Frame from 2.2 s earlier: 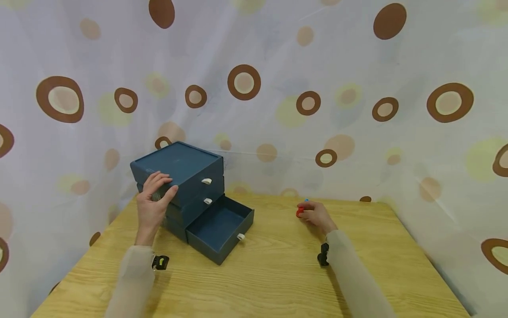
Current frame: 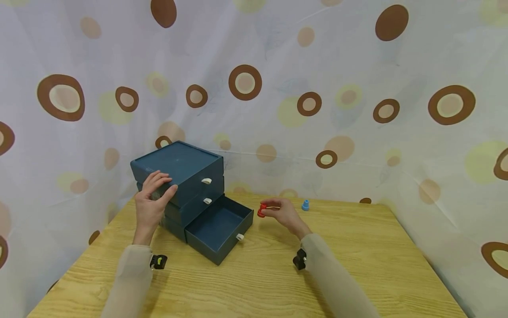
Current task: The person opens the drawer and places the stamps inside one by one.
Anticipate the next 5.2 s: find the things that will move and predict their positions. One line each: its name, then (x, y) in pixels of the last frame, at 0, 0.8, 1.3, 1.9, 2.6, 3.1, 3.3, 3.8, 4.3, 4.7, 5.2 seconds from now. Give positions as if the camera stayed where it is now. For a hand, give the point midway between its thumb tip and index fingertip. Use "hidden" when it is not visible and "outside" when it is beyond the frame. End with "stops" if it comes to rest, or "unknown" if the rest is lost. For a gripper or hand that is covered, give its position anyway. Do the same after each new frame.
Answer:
small red stamp: (262, 210) (244, 209) (230, 211) (219, 215) (209, 219) (209, 222) (209, 224) (209, 226) (210, 233) stops
right hand: (267, 205) (250, 204) (237, 208) (225, 210) (216, 215) (216, 218) (216, 220) (215, 221) (216, 218) (220, 215) (231, 210)

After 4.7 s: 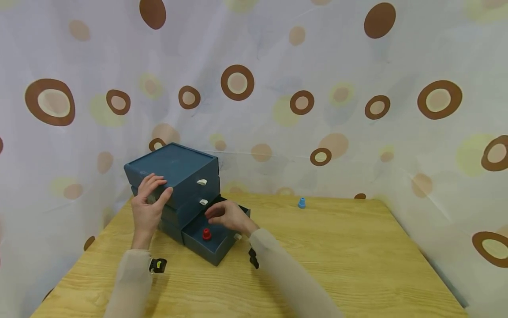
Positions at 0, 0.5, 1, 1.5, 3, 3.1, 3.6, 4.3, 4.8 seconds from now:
right hand: (216, 216) (227, 210) (242, 204) (259, 202) (303, 200) (304, 199) (309, 198) (305, 201) (302, 208)

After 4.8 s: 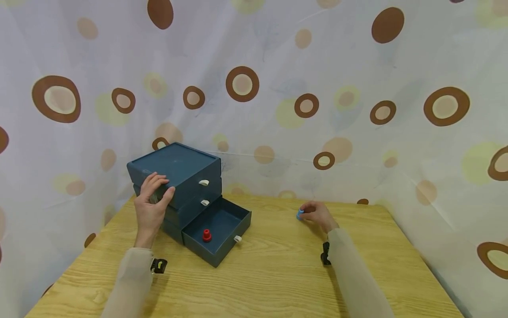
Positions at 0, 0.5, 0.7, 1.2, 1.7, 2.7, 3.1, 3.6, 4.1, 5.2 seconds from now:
small light blue stamp: (300, 215) (295, 216) (292, 215) (287, 212) (276, 213) (259, 208) (253, 206) (244, 205) (230, 208) (222, 209)
right hand: (304, 211) (299, 210) (297, 208) (291, 207) (279, 208) (264, 204) (259, 201) (249, 202) (235, 203) (228, 206)

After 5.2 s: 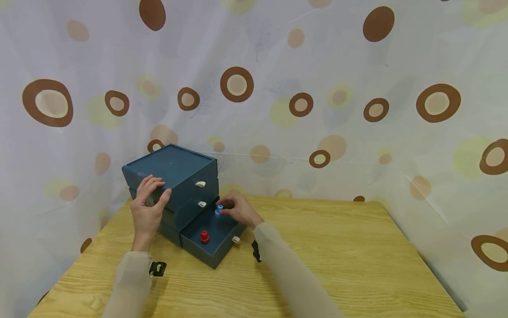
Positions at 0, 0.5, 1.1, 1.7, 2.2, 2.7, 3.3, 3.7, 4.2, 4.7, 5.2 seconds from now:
small light blue stamp: (219, 210) (216, 215) (216, 218) (221, 223) stops
right hand: (225, 206) (224, 210) (225, 214) (224, 216) (229, 210) (235, 209) (242, 218) (244, 227) (244, 236) (243, 237) (238, 234)

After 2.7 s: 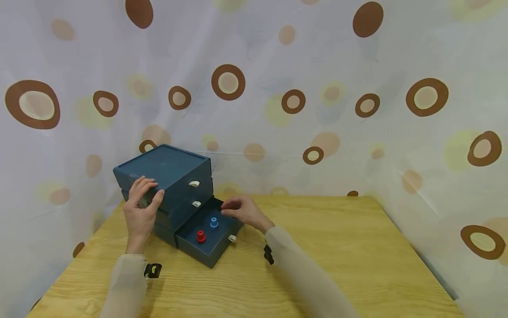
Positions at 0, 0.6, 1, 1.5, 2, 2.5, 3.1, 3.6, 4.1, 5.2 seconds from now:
dark blue drawer with white handle: (210, 231) (210, 231) (210, 231) (210, 231) (210, 231) (207, 229) (202, 228) (200, 226) (197, 226) (195, 224)
right hand: (229, 208) (237, 217) (239, 226) (239, 235) (238, 235) (233, 232) (224, 228) (218, 225) (214, 222) (209, 221)

